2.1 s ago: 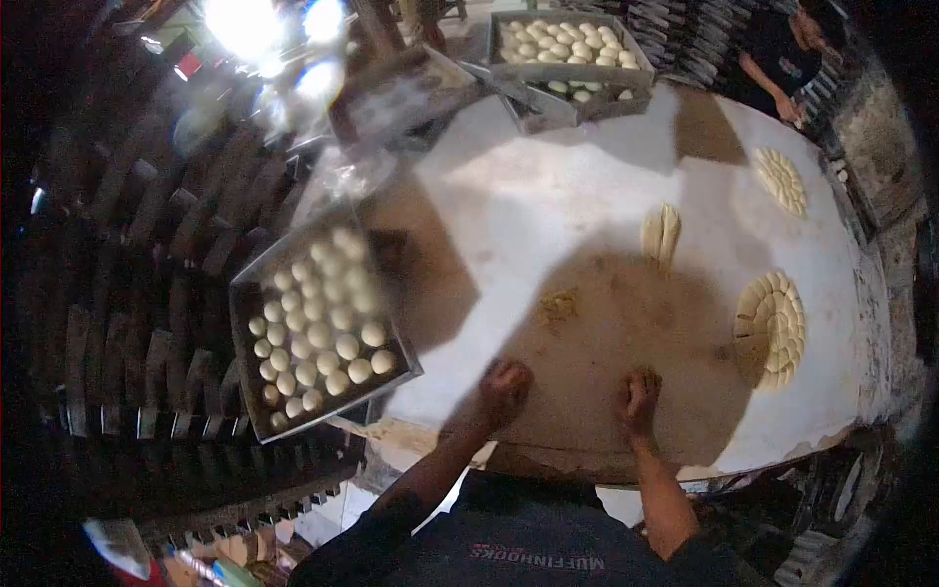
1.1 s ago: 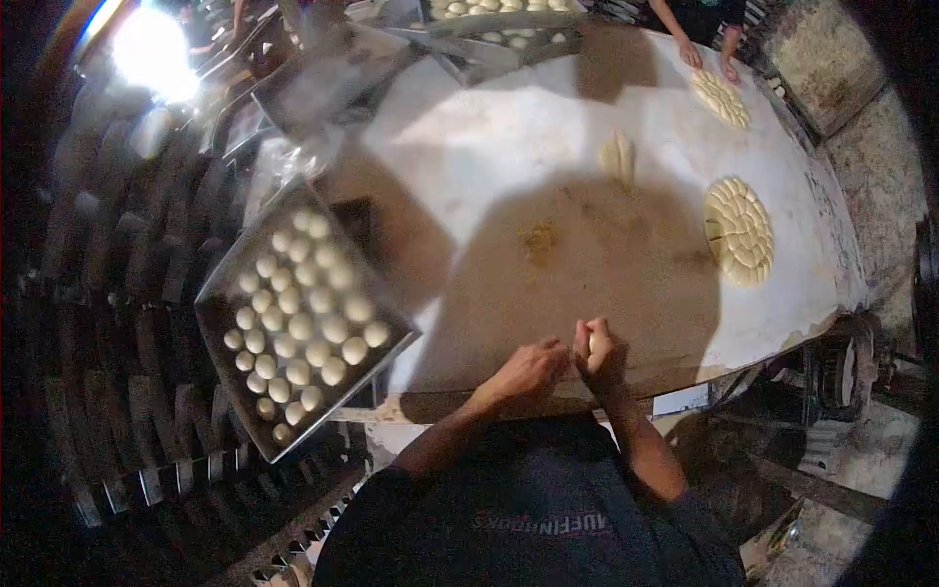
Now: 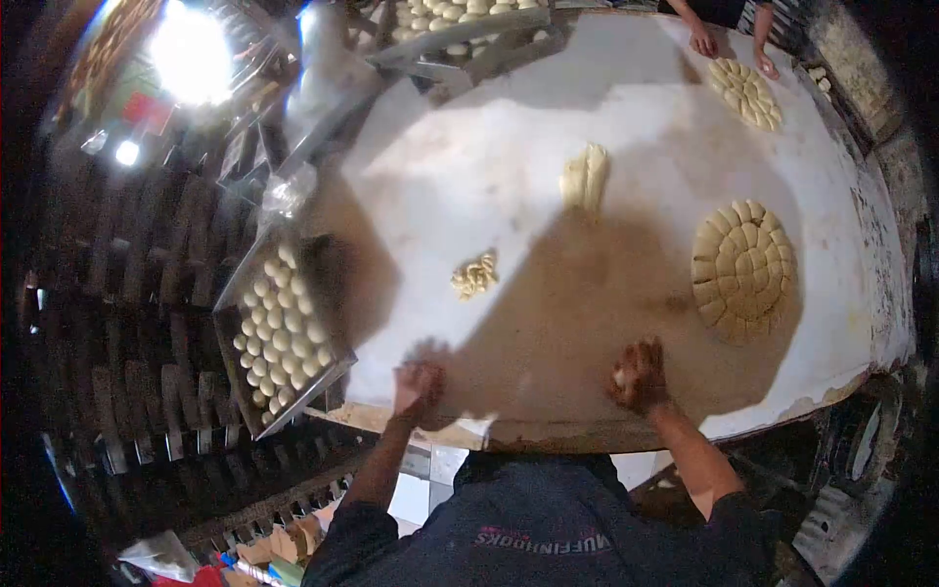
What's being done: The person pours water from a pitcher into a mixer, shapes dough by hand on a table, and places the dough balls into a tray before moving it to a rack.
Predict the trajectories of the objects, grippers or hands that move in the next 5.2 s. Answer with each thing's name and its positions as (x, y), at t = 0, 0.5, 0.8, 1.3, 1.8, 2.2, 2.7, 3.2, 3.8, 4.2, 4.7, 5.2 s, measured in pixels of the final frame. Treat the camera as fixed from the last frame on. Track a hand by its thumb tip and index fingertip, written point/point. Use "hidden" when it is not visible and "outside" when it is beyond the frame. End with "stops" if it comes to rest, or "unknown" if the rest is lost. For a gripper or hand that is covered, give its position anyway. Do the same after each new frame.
dough ball: (421, 382) (410, 360) (459, 387) (234, 334) (237, 302) hidden hidden hidden hidden hidden hidden hidden
dough ball: (624, 377) (625, 336) (588, 359) (258, 294) hidden hidden hidden hidden hidden hidden hidden hidden
dough piece: (575, 179) (575, 179) (575, 179) (575, 179) (575, 179) (575, 179) (555, 251) (432, 382) (427, 397) (478, 382) (451, 374) (446, 364)
dough piece: (596, 175) (596, 175) (596, 175) (596, 175) (596, 175) (596, 175) (596, 175) (598, 167) (606, 405) (564, 387) (597, 362) (528, 307)
left hand: (443, 370)/(443, 351) (426, 353)/(426, 345) (460, 385)/(459, 367) (236, 328)/(233, 317) (240, 308)/(223, 284) (500, 197)/(508, 143) (570, 262)/(566, 253) (438, 371)/(442, 369) (446, 390)/(440, 381) (491, 379)/(486, 366) (466, 356)/(462, 347) (457, 346)/(460, 341)
right hand: (611, 366)/(619, 354) (602, 320)/(615, 314) (579, 335)/(588, 327) (257, 295)/(257, 278) (284, 285)/(283, 273) (578, 347)/(589, 347) (643, 329)/(651, 329) (578, 170)/(586, 162) (594, 389)/(601, 384) (561, 376)/(565, 365) (582, 341)/(589, 330) (506, 289)/(518, 286)

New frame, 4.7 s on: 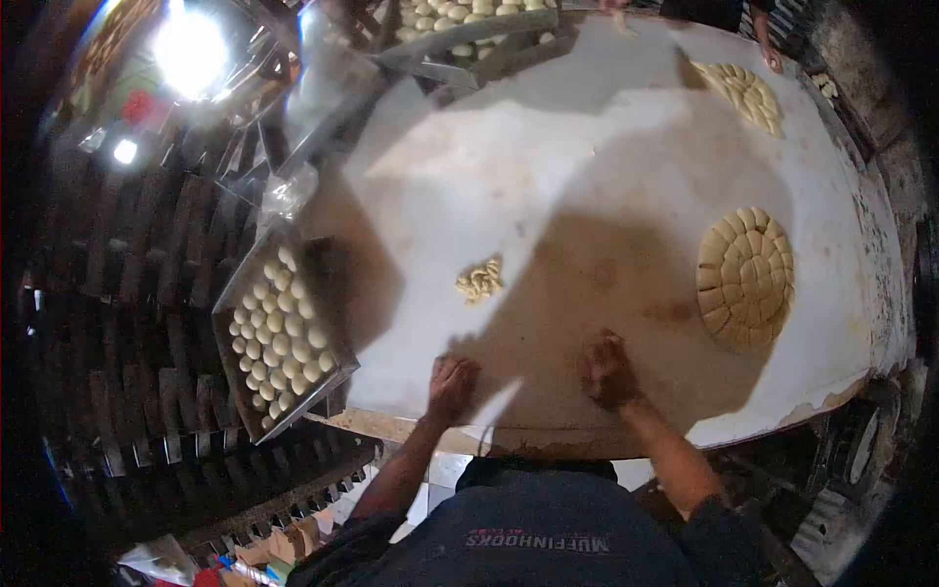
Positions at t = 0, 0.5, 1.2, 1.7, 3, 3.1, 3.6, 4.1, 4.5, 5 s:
dough piece: (455, 380) (450, 371) (442, 346) (514, 381) (449, 349) (465, 374) (458, 382) (434, 385) (420, 351) (433, 342)
dough piece: (602, 368) (525, 317) (428, 345) (575, 362) (608, 346) (599, 381) (598, 361) (475, 367) (561, 362) (558, 334)
left hand: (470, 362)/(467, 353) (462, 353)/(466, 348) (441, 335)/(458, 315) (525, 361)/(525, 348) (458, 344)/(448, 328) (464, 365)/(456, 350) (456, 369)/(460, 360) (441, 380)/(439, 369) (431, 349)/(430, 340) (424, 337)/(422, 330)
right hand: (587, 347)/(595, 337) (512, 296)/(524, 292) (426, 325)/(437, 325) (563, 342)/(572, 341) (587, 344)/(602, 333) (582, 367)/(597, 357) (588, 333)/(597, 327) (469, 348)/(481, 339) (539, 351)/(551, 347) (539, 322)/(554, 313)

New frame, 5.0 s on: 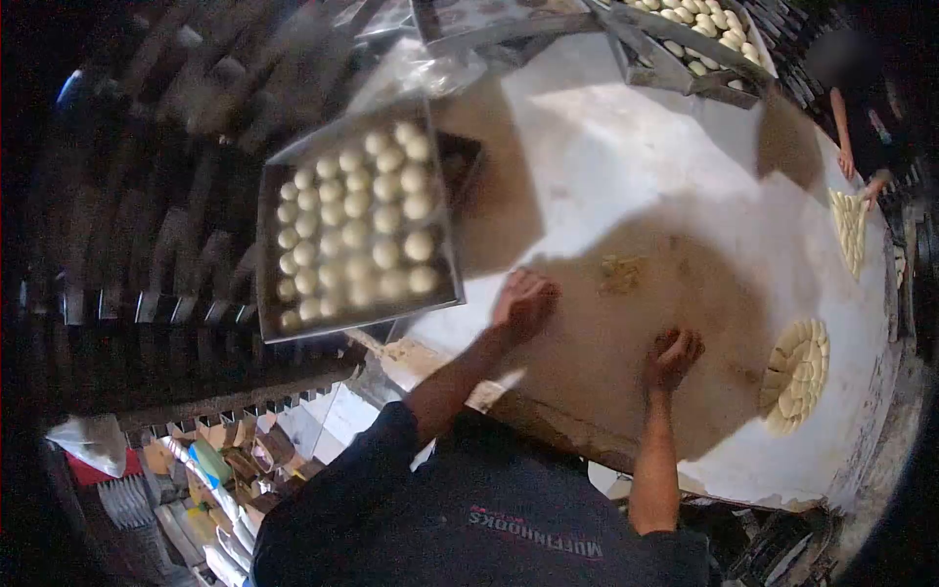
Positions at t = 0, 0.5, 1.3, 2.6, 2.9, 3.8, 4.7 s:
metal tray full of dough balls: (357, 225) (357, 225) (350, 225) hidden (394, 222) stops
metal tray with dark round marks: hidden hidden hidden hidden hidden (291, 168) (367, 214)
dough piece: (528, 302) (440, 383) hidden hidden hidden hidden hidden
dough piece: (669, 354) (571, 340) hidden hidden hidden hidden hidden
left hand: (527, 295)/(528, 287) (432, 383)/(450, 365) (270, 319)/(250, 305) unknown
right hand: (658, 335)/(669, 332) (572, 331)/(575, 326) (529, 235)/(540, 230) unknown

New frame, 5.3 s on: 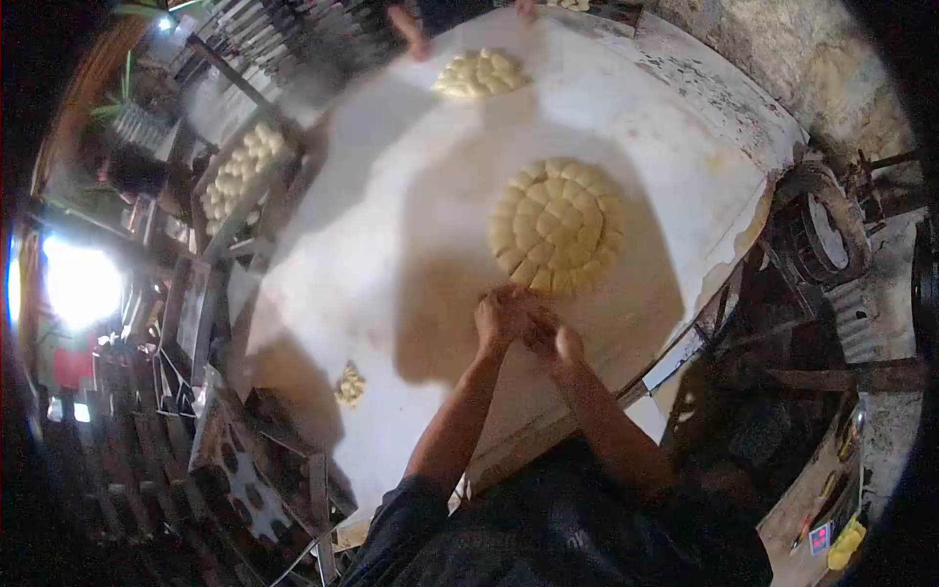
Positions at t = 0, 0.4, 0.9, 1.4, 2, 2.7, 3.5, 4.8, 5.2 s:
dough piece: (521, 274) (529, 281) (480, 394) (402, 461) (423, 461) (413, 425) (294, 531) stops
dough piece: (543, 280) (555, 284) (507, 389) (529, 382) (558, 363) (503, 362) (303, 520) stops
dough piece: hidden hidden hidden hidden hidden hidden hidden (464, 375) (397, 444)
dough piece: hidden hidden hidden hidden hidden hidden hidden (512, 379) (469, 429)
left hand: (524, 289)/(510, 284) (520, 253)/(535, 262) (488, 390)/(478, 383) (410, 454)/(400, 449) (429, 448)/(422, 442) (422, 424)/(418, 417) (294, 537)/(276, 521) (465, 373)/(469, 368) (393, 440)/(385, 434)
right hand: (549, 303)/(534, 296) (561, 278)/(547, 277) (513, 398)/(515, 392) (514, 388)/(529, 370) (533, 373)/(535, 359) (467, 366)/(483, 355) (293, 536)/(291, 526) (497, 367)/(503, 351) (480, 406)/(494, 394)

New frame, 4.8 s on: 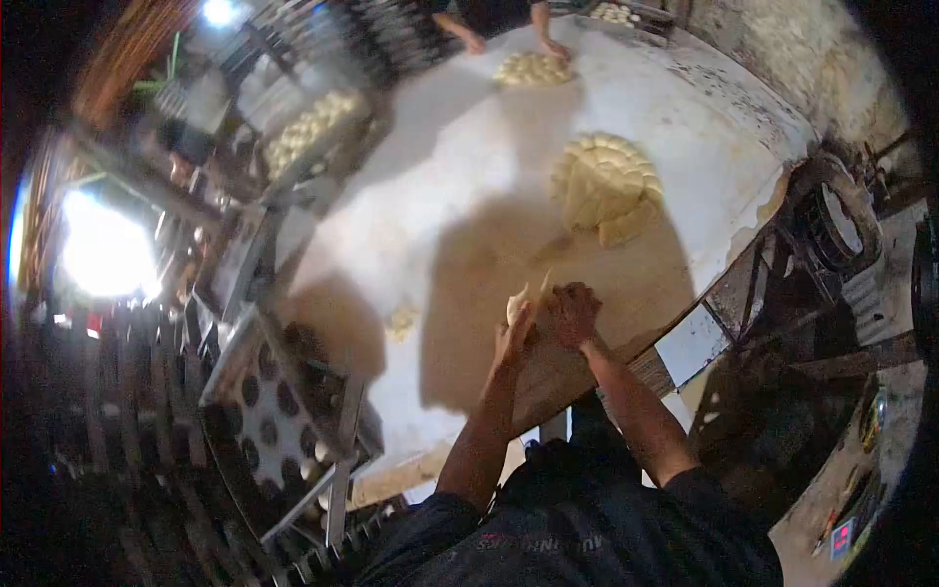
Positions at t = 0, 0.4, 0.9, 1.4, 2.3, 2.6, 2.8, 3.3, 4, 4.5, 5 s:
dough piece: (518, 308) (443, 377) (470, 345) (472, 350) (323, 448) (296, 448) stops
dough piece: (566, 305) (535, 340) (565, 300) (557, 307) (457, 333) (307, 435) (306, 425) stops
dough piece: hidden hidden hidden hidden hidden hidden hidden (558, 188) (524, 238) (433, 420) (428, 380)
left hand: (523, 298)/(524, 301) (439, 370)/(431, 364) (487, 324)/(465, 319) (473, 329)/(466, 323) (309, 457)/(295, 435) (289, 451)/(284, 443) (270, 430)/(235, 410) (560, 171)/(545, 170) (529, 228)/(514, 239) (437, 421)/(449, 411) (443, 377)/(432, 366)
right hand: (549, 303)/(557, 286) (537, 326)/(549, 320) (543, 293)/(550, 288) (534, 294)/(540, 289) (439, 332)/(444, 332) (308, 444)/(299, 436) (320, 385)/(321, 370) (623, 277)/(630, 273) (624, 269)/(633, 270) (447, 399)/(429, 406) (491, 275)/(496, 243)

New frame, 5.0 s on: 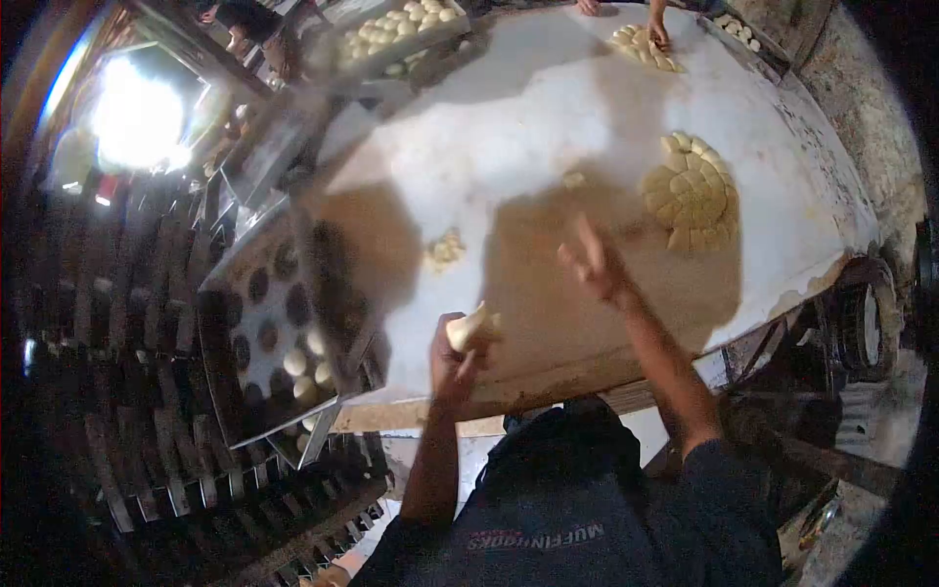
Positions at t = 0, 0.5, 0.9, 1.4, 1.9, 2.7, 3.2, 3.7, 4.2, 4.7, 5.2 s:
dough piece: (468, 332) (483, 376) (523, 330) (508, 338) (482, 342) (499, 347) (467, 340) (477, 348) (469, 360) (284, 331) hidden
dough piece: hidden (642, 319) (597, 320) (613, 305) (602, 293) (528, 319) (625, 295) (605, 318) (597, 304) (278, 320) hidden
dough piece: hidden (581, 185) (581, 185) (581, 185) (581, 185) (581, 185) (581, 185) (581, 185) (581, 185) (569, 185) (557, 184)
left hand: (486, 333)/(477, 318) (503, 366)/(491, 358) (545, 318)/(526, 303) (516, 319)/(510, 306) (498, 331)/(496, 319) (518, 334)/(515, 319) (487, 322)/(452, 299) (481, 328)/(474, 317) (480, 346)/(476, 334) (288, 338)/(281, 316) (302, 378)/(278, 346)
right hand: (565, 242)/(579, 210) (633, 319)/(636, 303) (579, 317)/(580, 300) (590, 303)/(592, 287) (586, 276)/(591, 269) (506, 310)/(524, 311) (601, 289)/(609, 289) (588, 306)/(593, 292) (573, 295)/(586, 287) (275, 328)/(273, 309) (538, 172)/(552, 149)

